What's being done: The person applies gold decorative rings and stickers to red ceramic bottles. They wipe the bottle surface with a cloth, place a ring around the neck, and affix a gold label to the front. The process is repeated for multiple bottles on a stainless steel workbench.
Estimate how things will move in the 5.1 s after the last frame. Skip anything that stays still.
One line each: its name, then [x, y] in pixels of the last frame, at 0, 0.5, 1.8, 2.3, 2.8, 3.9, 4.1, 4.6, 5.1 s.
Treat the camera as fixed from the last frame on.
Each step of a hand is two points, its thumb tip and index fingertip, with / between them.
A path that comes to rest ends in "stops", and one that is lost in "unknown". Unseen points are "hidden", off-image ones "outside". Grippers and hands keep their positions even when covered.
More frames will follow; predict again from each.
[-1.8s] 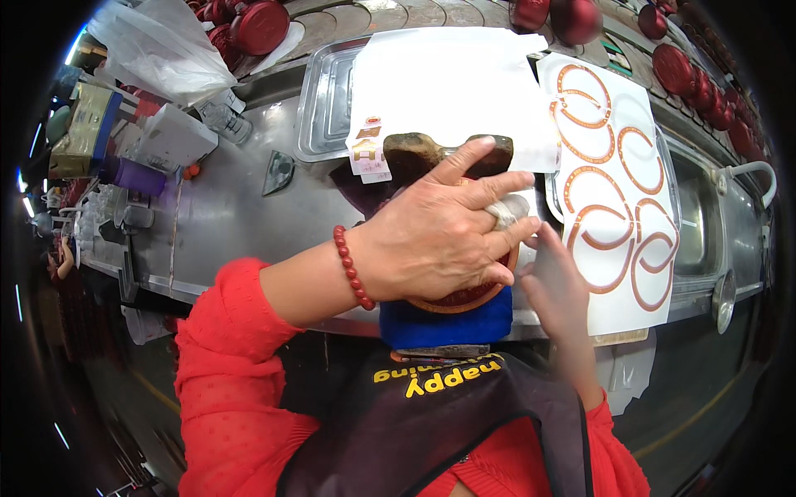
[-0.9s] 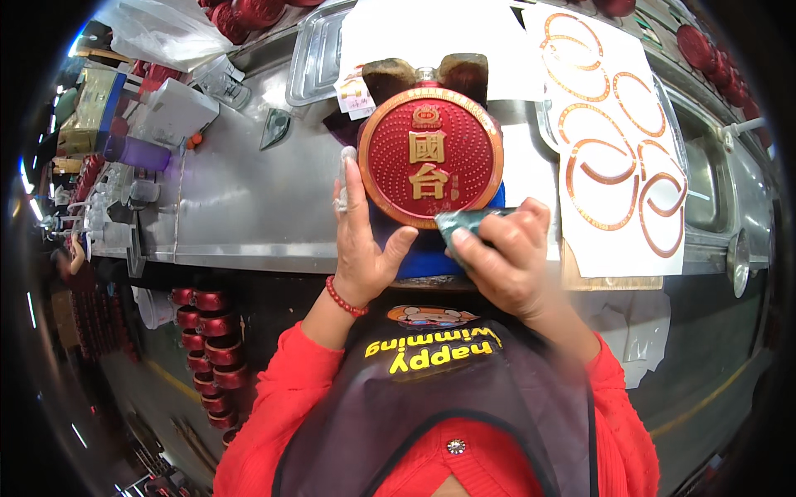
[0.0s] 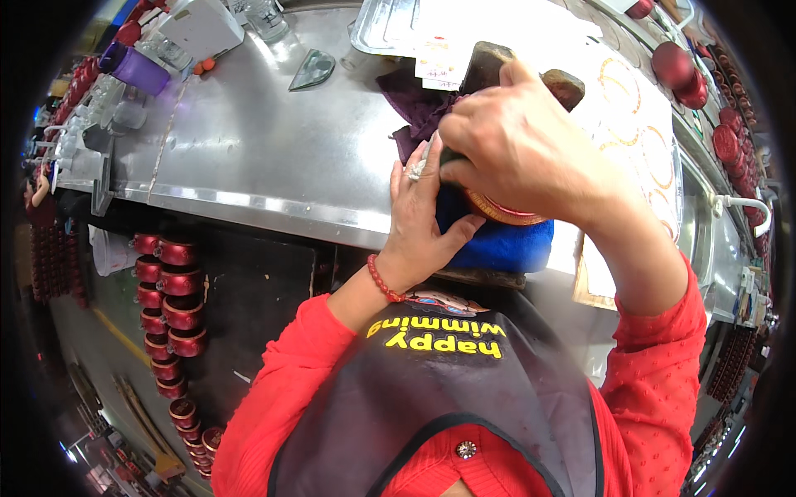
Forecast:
green plastic scraper: [450, 158] [524, 210] [603, 189] [582, 220] hidden [554, 207] hidden hidden hidden
purple cloth: [413, 109] [413, 109] [413, 109] [413, 109] [426, 112] [540, 176] [508, 163] [518, 156] [520, 185]
left hand: [478, 222]/[436, 136] [483, 219]/[433, 129] [552, 199]/[575, 139] [386, 118]/[369, 88] [423, 124]/[410, 106] [546, 158]/[566, 148] [517, 148]/[523, 141] [527, 153]/[542, 144] [519, 185]/[531, 180]
right hand: [461, 161]/[471, 151] [514, 207]/[532, 197] [625, 171]/[617, 160] [594, 221]/[597, 202] [562, 221]/[570, 175] [551, 223]/[567, 169] [542, 220]/[551, 163] [549, 223]/[565, 169] [550, 224]/[565, 167]

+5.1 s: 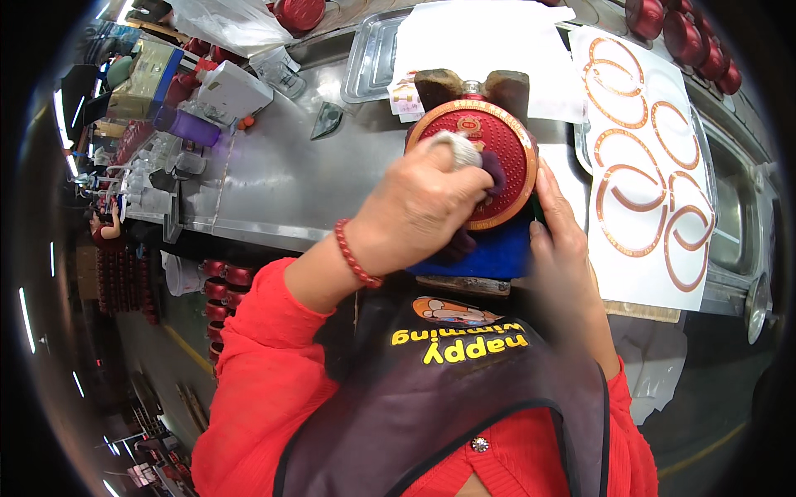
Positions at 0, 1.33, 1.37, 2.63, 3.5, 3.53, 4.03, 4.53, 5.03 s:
round red bottle with gold characters: [473, 165] [473, 165] [473, 165] [473, 165] [405, 208] [387, 219] [273, 399] [246, 407] [239, 400]
purple cloth: [479, 193] [419, 128] [428, 119] [415, 130] [310, 152] stops
left hand: [473, 193]/[482, 186] [416, 128]/[414, 112] [429, 118]/[429, 103] [405, 116]/[402, 104] [371, 177]/[357, 157] [341, 201]/[331, 181] [254, 407]/[257, 411] [233, 408]/[237, 414] [226, 398]/[228, 403]
right hand: [541, 228]/[538, 166] [538, 234]/[538, 170] [538, 235]/[540, 170] [556, 241]/[546, 192] outside outside [430, 191]/[432, 154] [433, 188]/[444, 154] [443, 178]/[457, 146]

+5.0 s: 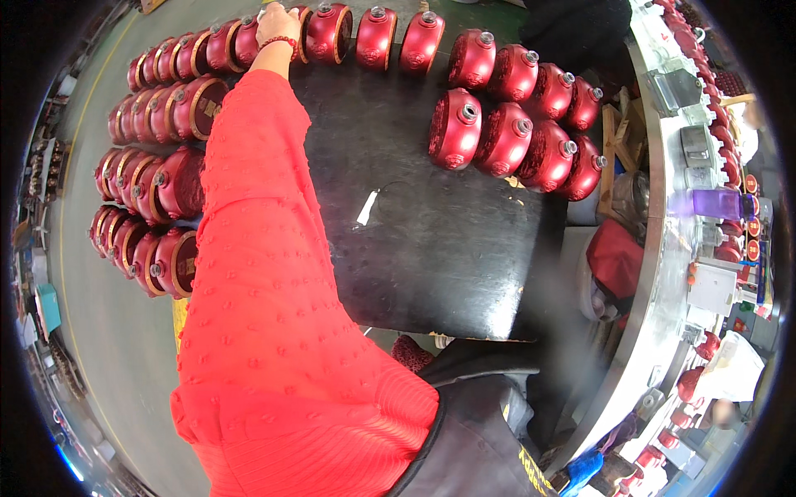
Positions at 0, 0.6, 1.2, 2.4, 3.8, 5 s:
round red bottle with gold characters: hidden hidden outside [603, 480] [597, 484] [597, 484]
left hand: [292, 11]/[280, 12] [359, 33]/[347, 17] [620, 372]/[637, 357] [572, 492]/[621, 462] [625, 431]/[616, 429] [629, 428]/[625, 423]
right hand: [589, 438]/[596, 436] [601, 433]/[608, 429] outside outside [631, 433]/[635, 419] [598, 486]/[593, 486]

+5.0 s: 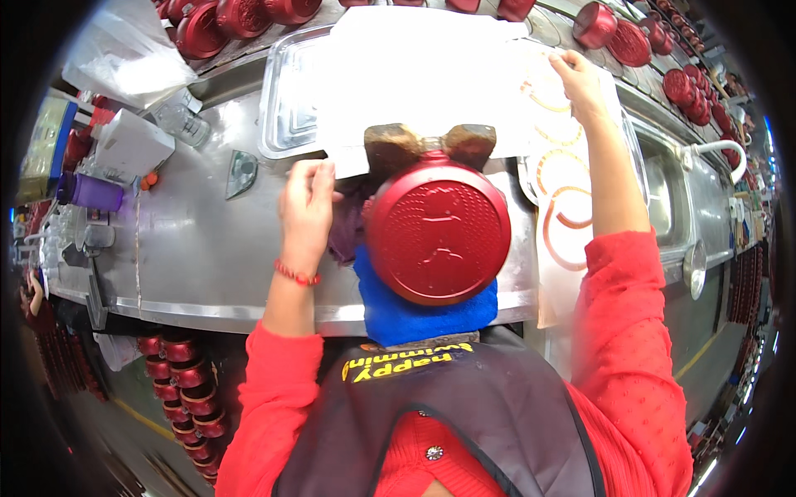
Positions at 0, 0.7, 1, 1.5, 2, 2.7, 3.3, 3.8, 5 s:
green plastic scraper: hidden [631, 167] [479, 191] [479, 192] [478, 193] [476, 194] [474, 194] [509, 198] [514, 181]
gold character label: hidden [547, 188] [449, 252] [442, 245] stops
left hand: [333, 162]/[334, 167] [403, 213]/[379, 166] [432, 248]/[351, 175] [442, 262]/[363, 180] [444, 267]/[369, 183] [439, 261]/[370, 183] [439, 263]/[369, 187] [432, 192]/[395, 164] [425, 187]/[392, 159]
right hand: [544, 60]/[548, 65] [582, 169]/[596, 163] [448, 195]/[463, 183] [445, 193]/[461, 181] unknown

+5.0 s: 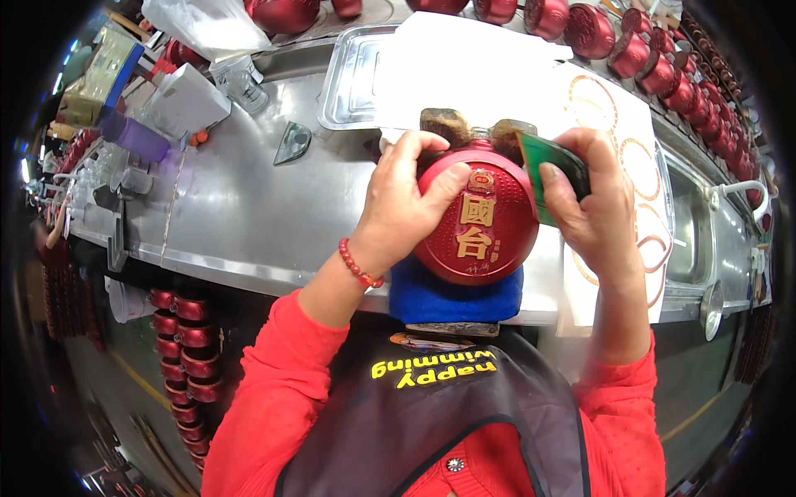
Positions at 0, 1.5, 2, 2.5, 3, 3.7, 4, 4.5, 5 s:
green plastic scraper: [550, 174] [510, 180] [547, 302] [454, 211] [584, 207] hidden hidden hidden [623, 222]
gold ring sticker: [593, 104] [593, 104] [593, 104] [593, 104] [593, 104] [594, 103] [602, 103] [649, 158] [562, 232]
left hand: [469, 172]/[441, 146] [444, 154]/[428, 130] [473, 286]/[498, 257] [455, 280]/[397, 207] [444, 282]/[390, 211] [429, 305]/[378, 230] [433, 293]/[380, 219] [446, 287]/[392, 198] [530, 235]/[516, 231]
right hand: [545, 167]/[553, 141] [528, 189]/[524, 175] [517, 287]/[519, 276] [474, 231]/[469, 224] [589, 214]/[573, 193] [600, 83]/[603, 80] [629, 90]/[632, 84] [666, 122]/[664, 125] [572, 241]/[590, 233]

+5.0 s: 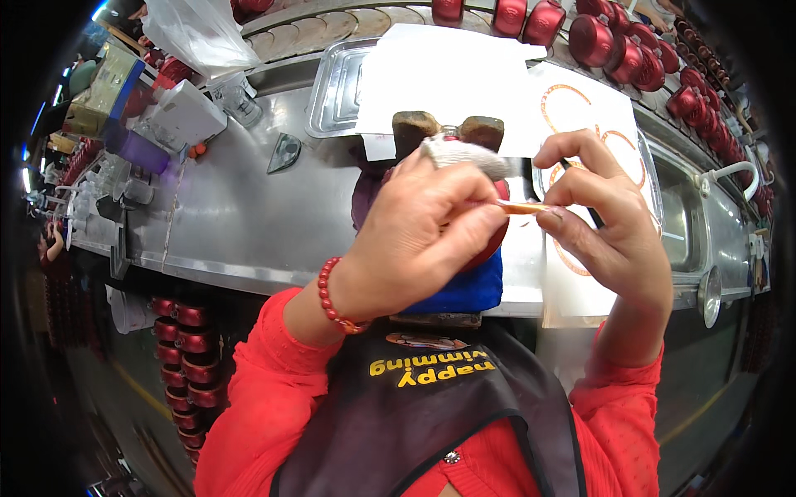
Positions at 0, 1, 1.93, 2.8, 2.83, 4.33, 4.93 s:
green plastic scraper: [585, 196] hidden [544, 198] [518, 166] [518, 168] [507, 171] [509, 172]
gold ring sticker: [520, 209] [578, 165] [487, 194] [450, 195] [450, 195] [448, 203] [448, 206]
left hand: [491, 216]/[479, 213] [433, 176]/[419, 181] [458, 187]/[439, 194] [431, 153]/[416, 153] stops
right hand: [532, 218]/[554, 211] [594, 133]/[600, 137] [505, 189]/[517, 198] [485, 191]/[477, 153] [485, 195]/[477, 156] [479, 198]/[473, 158] [483, 201]/[472, 160]

